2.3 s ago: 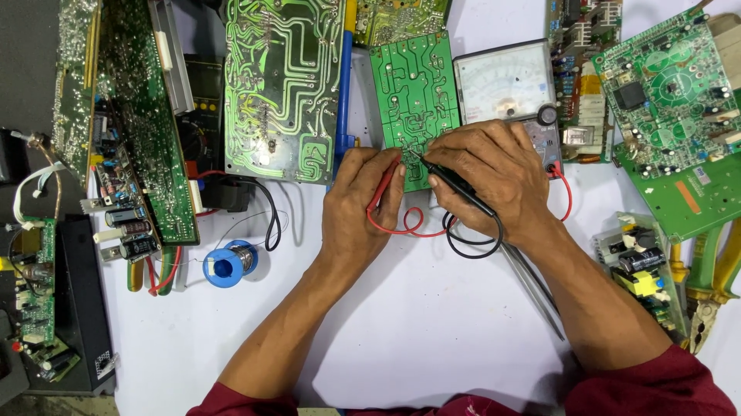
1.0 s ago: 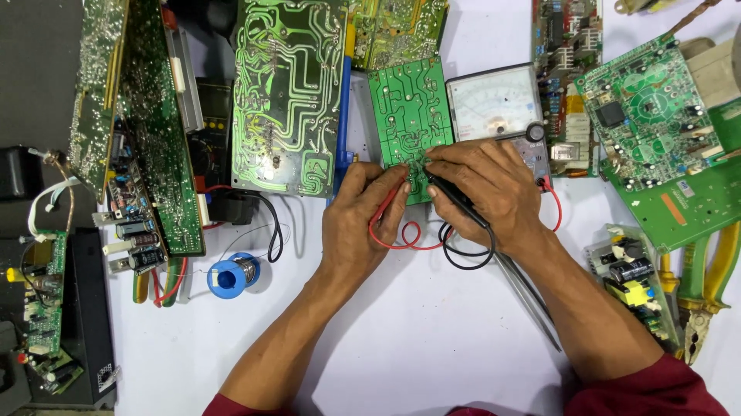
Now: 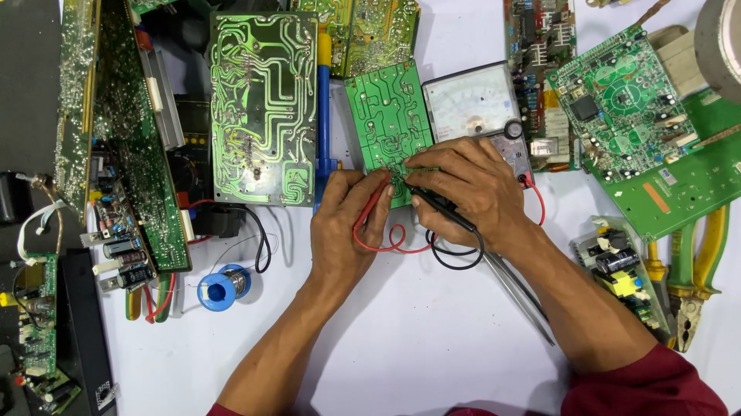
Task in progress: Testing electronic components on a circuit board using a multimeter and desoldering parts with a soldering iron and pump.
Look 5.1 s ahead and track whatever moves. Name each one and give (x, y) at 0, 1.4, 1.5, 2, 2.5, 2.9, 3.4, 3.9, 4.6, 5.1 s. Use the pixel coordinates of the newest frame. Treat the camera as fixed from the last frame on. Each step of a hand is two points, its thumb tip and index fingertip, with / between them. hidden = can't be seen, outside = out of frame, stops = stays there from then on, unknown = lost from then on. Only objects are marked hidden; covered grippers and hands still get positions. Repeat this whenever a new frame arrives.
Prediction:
right hand: (410, 193)/(407, 184) (407, 186)/(404, 176) (407, 189)/(405, 179) (411, 189)/(406, 176) (414, 185)/(411, 177) (414, 187)/(411, 179) (413, 188)/(409, 177) (411, 186)/(407, 176) (412, 187)/(405, 178) (421, 193)/(423, 189)

